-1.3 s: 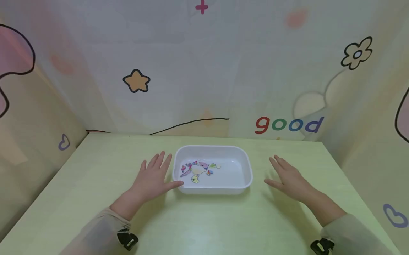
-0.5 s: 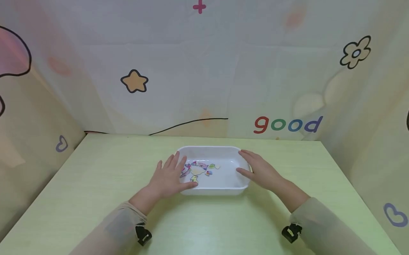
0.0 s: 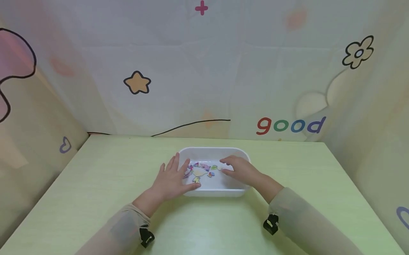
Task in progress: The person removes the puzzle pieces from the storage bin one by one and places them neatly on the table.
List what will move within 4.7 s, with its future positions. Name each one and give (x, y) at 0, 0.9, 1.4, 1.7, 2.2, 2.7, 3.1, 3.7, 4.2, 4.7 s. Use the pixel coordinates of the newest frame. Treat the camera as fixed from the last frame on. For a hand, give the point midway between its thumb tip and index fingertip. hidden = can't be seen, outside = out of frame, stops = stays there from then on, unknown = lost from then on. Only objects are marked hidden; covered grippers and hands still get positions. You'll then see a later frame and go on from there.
tiny purple puzzle piece: (220, 168) (220, 168) (220, 168) (220, 167) (219, 167) (229, 160) (236, 161) (248, 162) (259, 165) (262, 172)
right hand: (223, 164) (220, 167) (219, 165) (219, 165) (220, 163) (230, 158) (237, 158) (248, 157) (258, 161) (260, 168)

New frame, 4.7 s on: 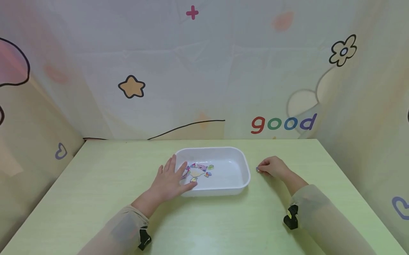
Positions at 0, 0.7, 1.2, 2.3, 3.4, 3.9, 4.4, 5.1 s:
pink and blue puzzle piece: (208, 174) (208, 174) (208, 174) (208, 174) (210, 178) (213, 176) (224, 166) (236, 165)
right hand: (256, 166) (259, 162) (244, 151) (212, 170) (212, 176) (215, 170) (226, 163) (238, 161)

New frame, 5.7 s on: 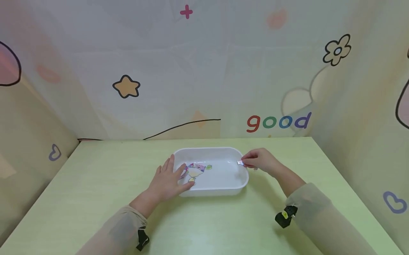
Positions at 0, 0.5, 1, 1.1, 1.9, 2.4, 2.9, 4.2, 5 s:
pink and blue puzzle piece: (241, 163) (247, 164) (257, 164) (260, 164) (267, 169) stops
right hand: (241, 159) (247, 159) (256, 160) (259, 160) (266, 165) (267, 166) (265, 159) (209, 158) (211, 168)

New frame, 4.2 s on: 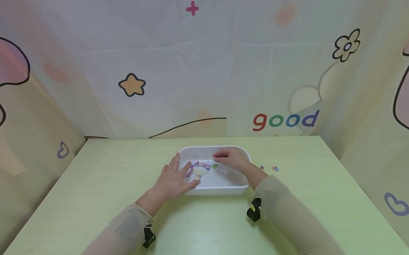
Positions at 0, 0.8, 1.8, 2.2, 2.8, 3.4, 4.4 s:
green puzzle piece: (215, 166) (214, 169) (221, 161) (230, 161) (243, 161) (248, 162) (262, 164)
right hand: (215, 157) (216, 167) (224, 157) (232, 158) (245, 158) (249, 158) (262, 160)

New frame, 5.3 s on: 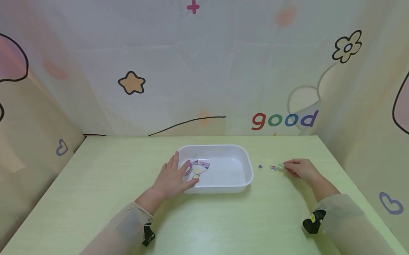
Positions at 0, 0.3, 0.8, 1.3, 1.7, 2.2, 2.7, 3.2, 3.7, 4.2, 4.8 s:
yellow cartoon puzzle piece: (196, 176) (196, 176) (196, 176) (196, 176) (196, 176) (196, 176) (196, 176) (196, 176) (196, 176) (200, 178) (206, 175)
right hand: (280, 162) (283, 164) (283, 164) (275, 159) (254, 151) (228, 150) (213, 154) (203, 162) (201, 176) (203, 177) (209, 168)

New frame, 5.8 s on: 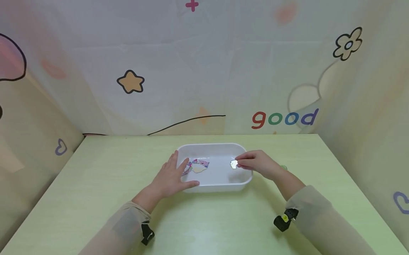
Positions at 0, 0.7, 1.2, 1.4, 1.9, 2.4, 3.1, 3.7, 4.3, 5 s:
yellow cartoon puzzle piece: (234, 164) (242, 164) (249, 165) (252, 166) (257, 166) (266, 164) (283, 166) (292, 167) stops
right hand: (236, 159) (245, 158) (251, 159) (254, 160) (259, 160) (267, 159) (283, 160) (292, 162) (295, 165) (295, 162)

